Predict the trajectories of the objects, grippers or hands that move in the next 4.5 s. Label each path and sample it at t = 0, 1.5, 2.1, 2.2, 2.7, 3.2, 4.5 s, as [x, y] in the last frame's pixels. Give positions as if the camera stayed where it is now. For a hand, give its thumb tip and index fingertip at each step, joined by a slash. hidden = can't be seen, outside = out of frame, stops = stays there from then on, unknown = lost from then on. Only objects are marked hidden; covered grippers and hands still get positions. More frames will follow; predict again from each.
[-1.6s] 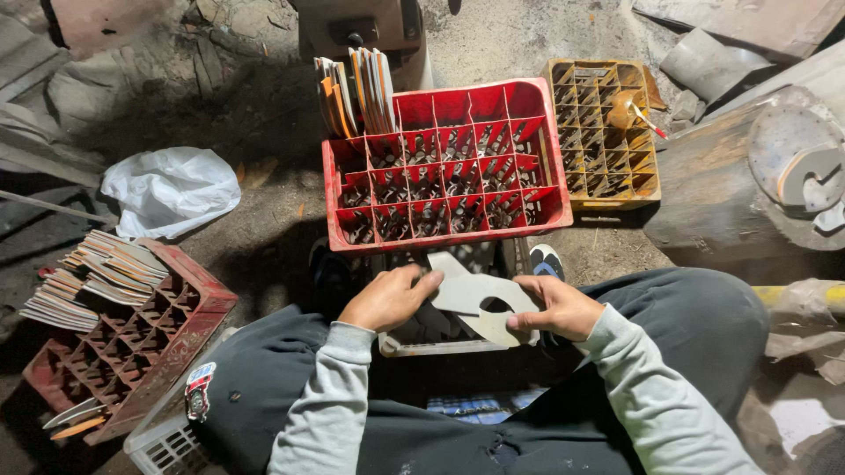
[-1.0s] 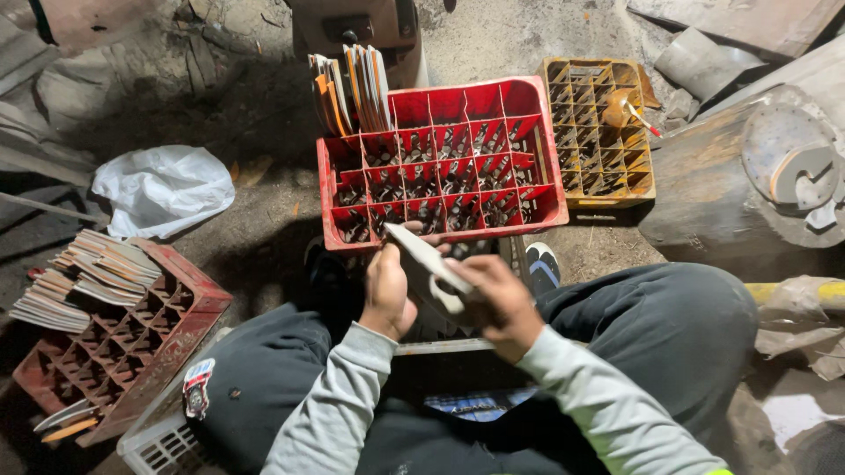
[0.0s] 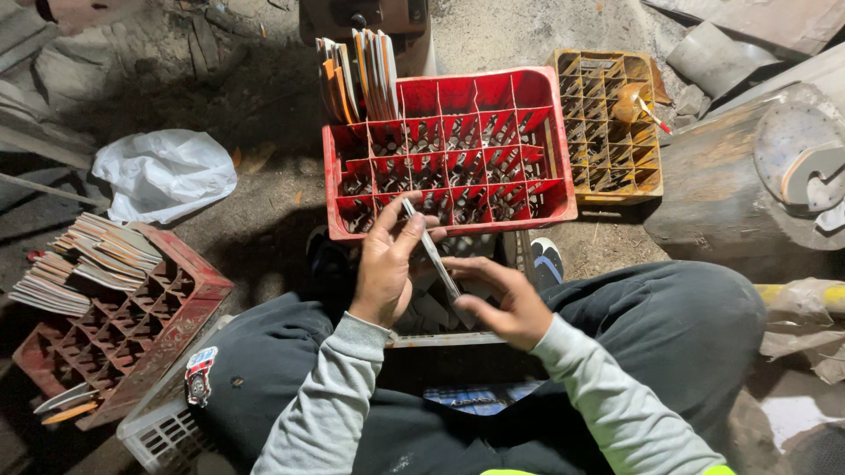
gray curved flat plates: [434, 259] [428, 274] [429, 270] [432, 271] [435, 234] [425, 232] [419, 78]
orange curved flat plate: hidden [484, 287] [458, 261] [463, 257] [438, 241] [427, 235] [425, 80]
left hand: [416, 214]/[420, 192] [443, 237]/[438, 217] [428, 221]/[424, 207] [427, 222]/[425, 208] [425, 220]/[424, 198] [403, 209]/[410, 191] [461, 274]/[459, 265]
right hand: [459, 303]/[447, 260] [497, 270]/[491, 246] [462, 261]/[454, 245] [468, 257]/[460, 241] [447, 262]/[442, 222] [450, 274]/[438, 230] [414, 98]/[430, 90]

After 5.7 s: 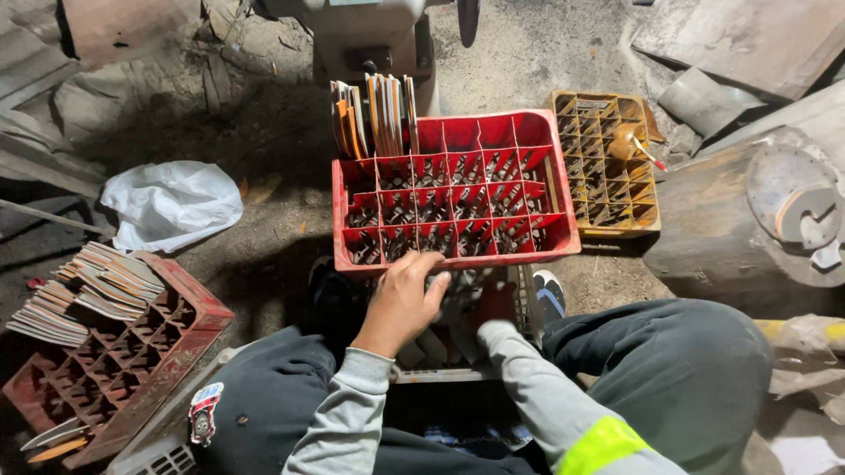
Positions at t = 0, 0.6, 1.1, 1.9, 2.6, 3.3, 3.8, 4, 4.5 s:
gray curved flat plates: hidden [529, 293] [477, 281] [436, 278] [416, 298] [421, 304] [416, 312] [419, 310] [441, 306]
orange curved flat plate: hidden hidden hidden hidden hidden hidden hidden [501, 291] [487, 269]
left hand: [445, 276]/[439, 260] [468, 295]/[468, 280] [420, 257]/[430, 258] [411, 250]/[414, 234] [415, 254]/[414, 232] [433, 260]/[433, 240] [433, 277]/[429, 255] [437, 274]/[432, 256] [436, 258]/[430, 260]
right hand: [460, 308]/[488, 272] [528, 304]/[517, 305] [502, 283]/[522, 269] [467, 303]/[451, 274] [464, 317]/[473, 299] [437, 319]/[440, 311] [470, 321]/[468, 296] [535, 302]/[530, 252] [494, 293]/[484, 281]

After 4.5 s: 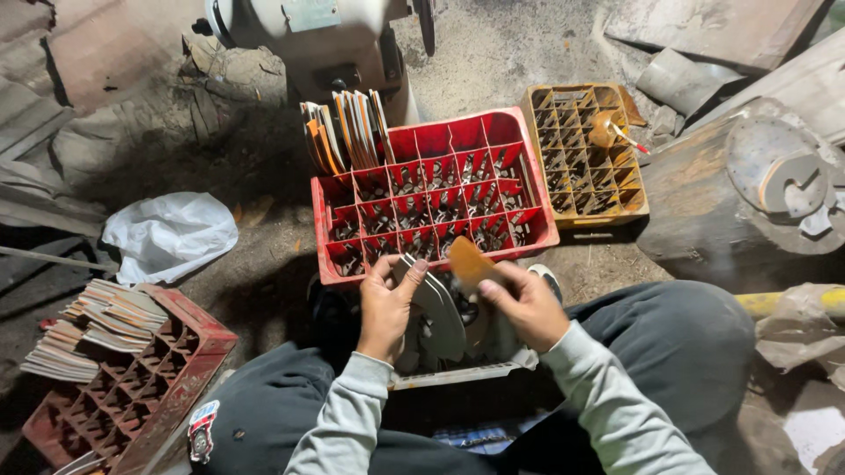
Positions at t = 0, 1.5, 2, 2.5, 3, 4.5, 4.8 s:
gray curved flat plates: [433, 310] [426, 288] [419, 285] [438, 138] [406, 123] [391, 141] [391, 141]
orange curved flat plate: [475, 269] [430, 286] [424, 284] [444, 138] hidden hidden hidden
left hand: [423, 263]/[418, 266] [399, 256]/[405, 233] [408, 256]/[411, 234] [429, 259]/[418, 243] [449, 304]/[443, 296] [423, 281]/[434, 270] [428, 295]/[439, 277]
right hand: [484, 292]/[475, 281] [453, 342]/[434, 285] [446, 331]/[436, 288] [446, 146]/[466, 133] [403, 141]/[414, 123] [443, 287]/[461, 270] [467, 321]/[486, 314]

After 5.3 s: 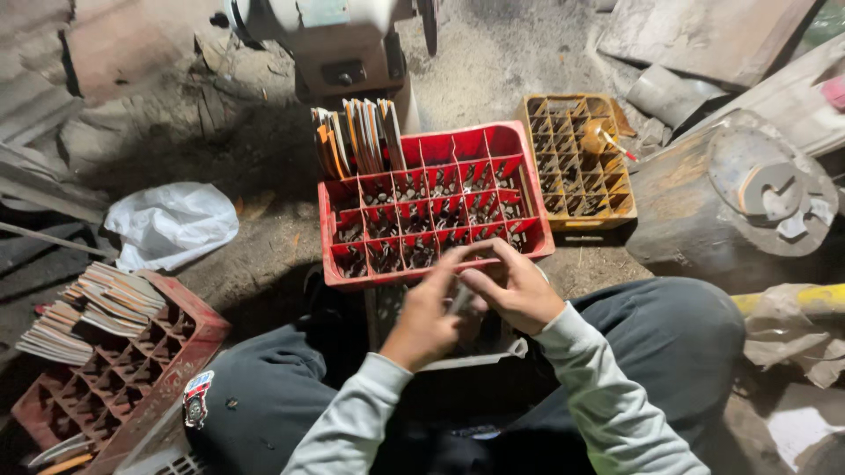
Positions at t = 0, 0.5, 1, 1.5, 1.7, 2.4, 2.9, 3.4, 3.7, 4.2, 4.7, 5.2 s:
gray curved flat plates: [465, 293] [422, 285] [412, 273] [457, 243] [414, 272] [403, 324] [413, 324] [385, 303] [398, 322] [399, 322] [424, 284] [415, 306]
orange curved flat plate: hidden hidden hidden hidden hidden hidden hidden hidden hidden hidden [449, 321] [454, 267]
left hand: [471, 305]/[462, 247] [379, 251]/[399, 248] [364, 253]/[400, 246] [53, 452]/[30, 465] [233, 393]/[214, 359] [404, 258]/[419, 263] [397, 254]/[413, 255] [351, 231]/[374, 235] [391, 240]/[408, 249] [419, 251]/[429, 258] [444, 277]/[436, 273] [407, 247]/[411, 258]
right hand: [469, 277]/[466, 259] [433, 302]/[432, 280] [447, 303]/[428, 265] [492, 263]/[481, 250] [453, 308]/[437, 286] [460, 312]/[479, 296] [487, 311]/[479, 297] [450, 323]/[449, 319] [428, 354]/[430, 340] [431, 349]/[432, 341] [474, 317]/[465, 300] [462, 282]/[456, 269]

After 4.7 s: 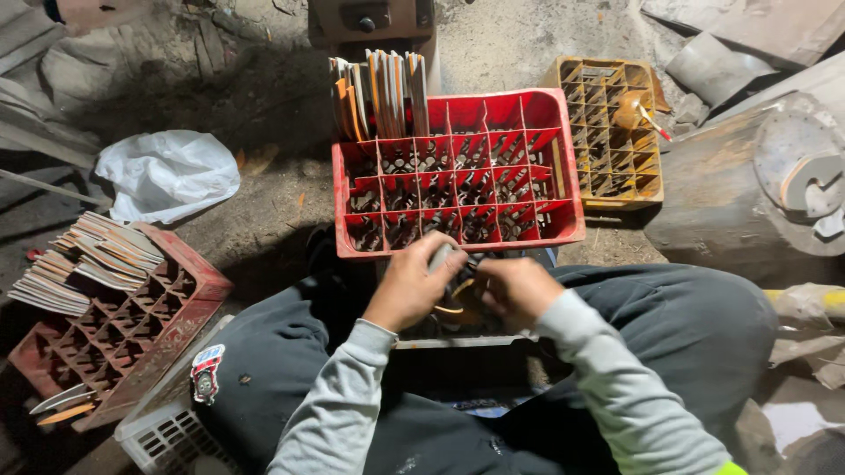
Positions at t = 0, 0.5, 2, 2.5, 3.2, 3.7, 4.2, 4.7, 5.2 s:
gray curved flat plates: [441, 261] [433, 282] [441, 280] [432, 257] [444, 257] [431, 226] [451, 153] [432, 81] [426, 94]
orange curved flat plate: [459, 298] [472, 244] [447, 266] [432, 259] [443, 257] [434, 228] [460, 157] [438, 85] hidden
left hand: [463, 255]/[453, 250] [424, 221]/[427, 232] [427, 222]/[432, 234] [400, 213]/[416, 203] [438, 224]/[437, 199] [441, 216]/[435, 186] [404, 195]/[386, 169] [481, 271]/[468, 253] [475, 266]/[460, 252]
right hand: [486, 296]/[478, 277] [479, 261]/[472, 246] [454, 286]/[445, 255] [449, 297]/[436, 252] [453, 302]/[446, 244] [470, 280]/[446, 220] [466, 185]/[463, 132] [440, 111]/[447, 70] [443, 129]/[454, 93]

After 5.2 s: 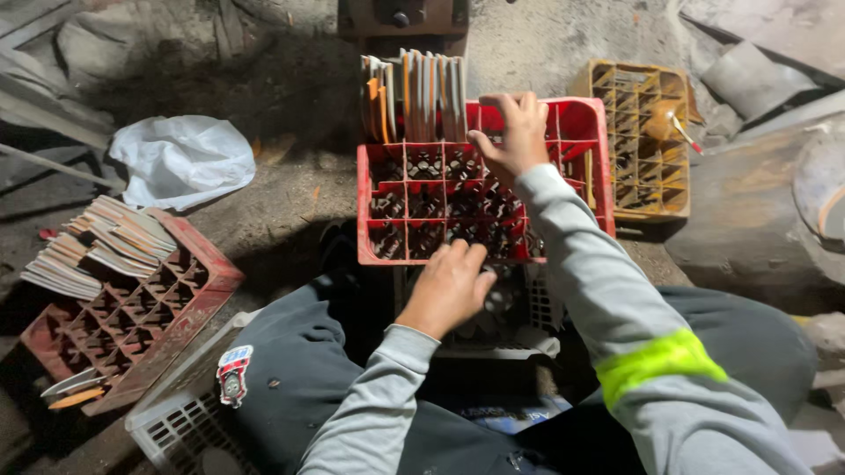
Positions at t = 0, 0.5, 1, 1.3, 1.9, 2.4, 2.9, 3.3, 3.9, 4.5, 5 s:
gray curved flat plates: hidden hidden hidden hidden [492, 293] [484, 320] [423, 301] [428, 298] [410, 287] [417, 261] [451, 277]
orange curved flat plate: hidden hidden hidden hidden hidden hidden hidden hidden hidden [495, 278] [468, 258]
left hand: [493, 276]/[479, 261] [486, 270]/[476, 257] [487, 282]/[475, 269] [474, 275]/[464, 260] [484, 255]/[485, 244] [469, 237]/[469, 243] [395, 213]/[416, 217] [405, 228]/[426, 230] [391, 220]/[409, 222] [403, 229]/[395, 221] [427, 225]/[431, 222]
right hand: [469, 132]/[484, 95] [466, 313]/[474, 298] [455, 306]/[461, 279] [481, 321]/[478, 291] [498, 303]/[489, 300] [543, 330]/[505, 299] [472, 360]/[463, 327] [484, 275]/[494, 278] [452, 265]/[471, 261] [512, 293]/[505, 284] [492, 288]/[484, 266]

